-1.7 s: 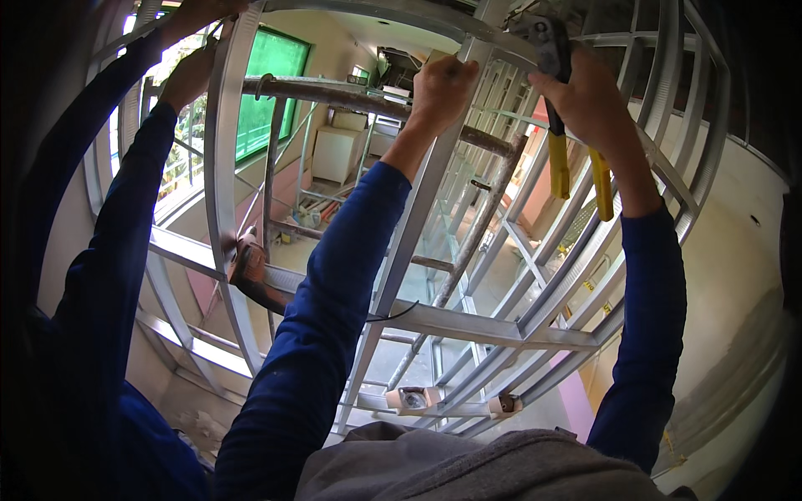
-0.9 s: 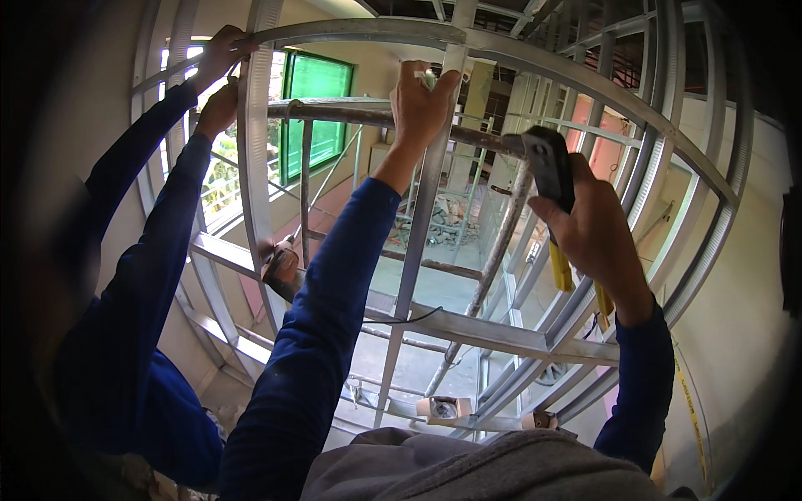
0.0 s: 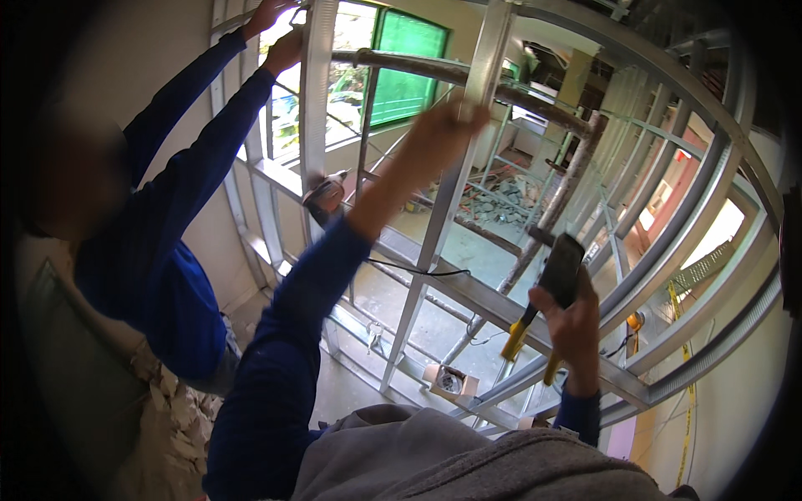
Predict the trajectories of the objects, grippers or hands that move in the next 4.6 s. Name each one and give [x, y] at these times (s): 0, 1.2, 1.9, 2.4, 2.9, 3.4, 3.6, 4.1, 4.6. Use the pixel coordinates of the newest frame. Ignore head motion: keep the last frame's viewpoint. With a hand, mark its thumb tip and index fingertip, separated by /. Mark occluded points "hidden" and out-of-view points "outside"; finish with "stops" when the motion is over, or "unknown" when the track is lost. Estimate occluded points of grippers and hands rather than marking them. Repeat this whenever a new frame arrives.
hand rivet gun with yellow handles: [551, 298] [423, 380] [423, 380] [417, 376] [416, 375] [415, 377] [415, 380] [410, 389] [415, 393]
left hand: [484, 127]/[476, 109] [373, 395]/[366, 397] [379, 391]/[372, 393] [376, 385]/[370, 390] [375, 385]/[369, 388] [374, 385]/[368, 389] [373, 385]/[368, 390] [369, 391]/[366, 396] [372, 397]/[366, 401]
right hand: [536, 290]/[552, 271] [412, 388]/[424, 382] [412, 391]/[424, 384] [407, 387]/[420, 380] [405, 387]/[418, 379] [404, 389]/[418, 380] [402, 392]/[416, 377] [400, 397]/[413, 391] [404, 401]/[420, 396]

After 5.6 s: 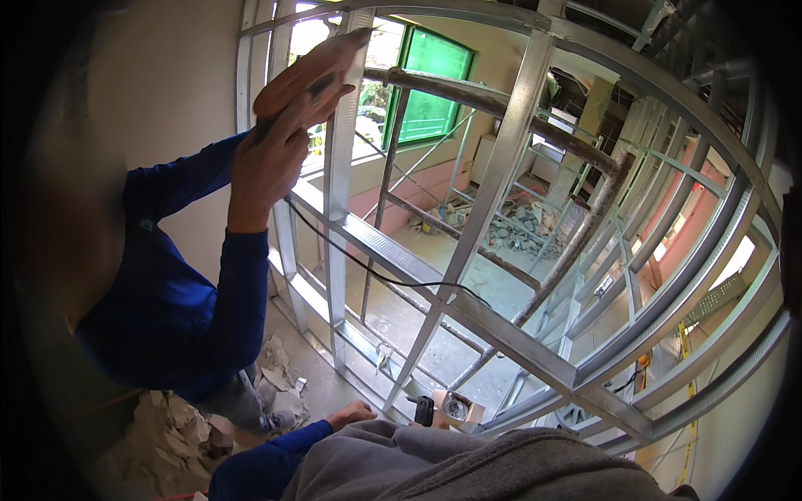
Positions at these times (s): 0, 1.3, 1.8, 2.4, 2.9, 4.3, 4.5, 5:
hand rivet gun with yellow handles: [424, 412] [427, 413] [428, 411] [427, 411] [427, 410] [584, 99] [586, 99] [596, 90]
right hand: [412, 423]/[427, 417] [414, 422]/[430, 416] [416, 421]/[430, 414] [414, 421]/[430, 415] [415, 420]/[431, 415] [553, 53]/[587, 56] [551, 53]/[585, 53] [567, 46]/[579, 31]

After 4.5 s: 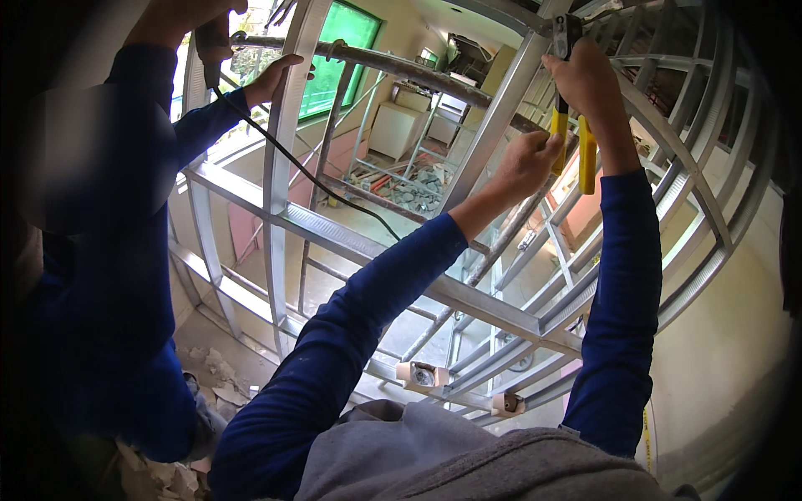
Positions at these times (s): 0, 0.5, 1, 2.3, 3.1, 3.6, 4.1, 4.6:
hand rivet gun with yellow handles: [568, 100] [580, 95] [581, 95] [570, 86] [559, 93] [564, 95] [560, 96] [535, 216]
left hand: [561, 135]/[556, 158] [582, 130]/[586, 166] [564, 140]/[567, 156] [555, 122]/[546, 165] [544, 118]/[558, 159] [548, 118]/[548, 168] [568, 149]/[557, 174] [483, 318]/[475, 322]
right hand: [545, 55]/[572, 60] [559, 51]/[572, 41] [555, 56]/[573, 45] [560, 73]/[586, 64] [523, 79]/[548, 97] [540, 72]/[561, 82] [521, 70]/[543, 94] [514, 219]/[511, 229]

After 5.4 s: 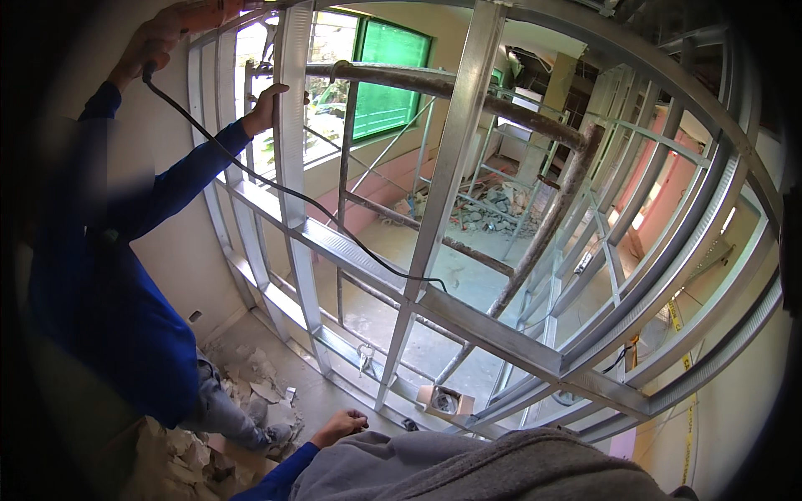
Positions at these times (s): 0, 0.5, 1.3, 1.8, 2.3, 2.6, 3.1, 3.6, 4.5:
hand rivet gun with yellow handles: [411, 426] [415, 432] [412, 419] [409, 409] [411, 406] [413, 405] stops
left hand: [367, 419]/[365, 421] [373, 417]/[375, 422] [367, 410]/[366, 410] [359, 394]/[365, 395] [359, 393]/[366, 387] [358, 387]/[367, 387] [361, 378]/[369, 379] [363, 378]/[371, 379] [350, 357]/[357, 355]
right hand: [403, 438]/[417, 439] [406, 440]/[415, 438] [410, 429]/[415, 425] [407, 418]/[407, 412] [410, 416]/[408, 406] [411, 415]/[410, 405] [411, 413]/[412, 405] stops

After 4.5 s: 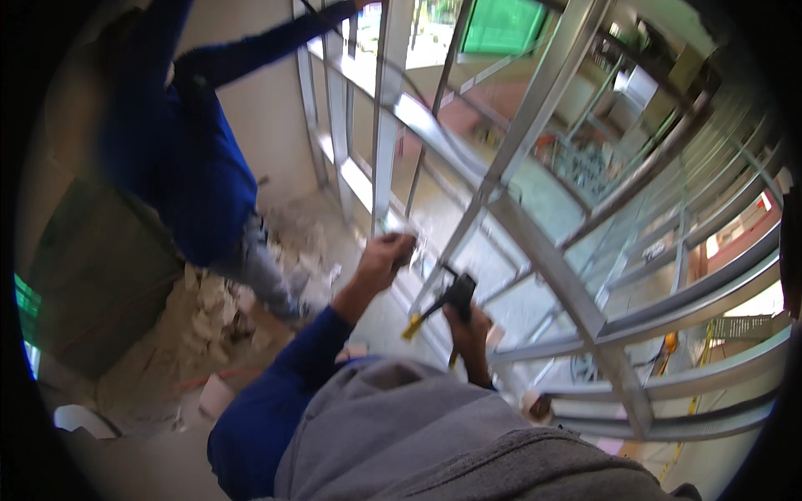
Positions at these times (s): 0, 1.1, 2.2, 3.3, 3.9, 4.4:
hand rivet gun with yellow handles: [454, 303] [444, 300] [501, 168] outside outside outside
left hand: [406, 236]/[413, 237] [446, 244]/[452, 239] [453, 179]/[442, 180] outside outside outside
right hand: [443, 309]/[451, 303] [454, 296]/[446, 302] [489, 173]/[469, 155] outside outside outside

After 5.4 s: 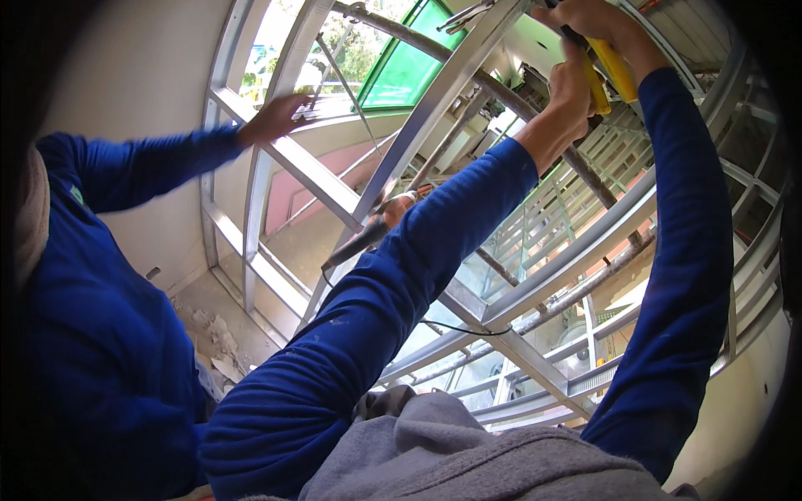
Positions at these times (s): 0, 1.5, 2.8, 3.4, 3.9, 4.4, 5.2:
hand rivet gun with yellow handles: [589, 48] [567, 51] [559, 59] [537, 63] [385, 324] [350, 352] [354, 391]
left hand: [562, 37]/[595, 65] [544, 45]/[567, 77] [535, 45]/[568, 82] [574, 104]/[568, 92] [352, 394]/[358, 388] [264, 422]/[266, 420] [271, 377]/[272, 375]
right hand: [539, 14]/[563, 24] [541, 16]/[556, 15] [520, 21]/[543, 19] [490, 22]/[512, 23] [375, 330]/[373, 327] [335, 368]/[342, 356] [357, 404]/[364, 402]

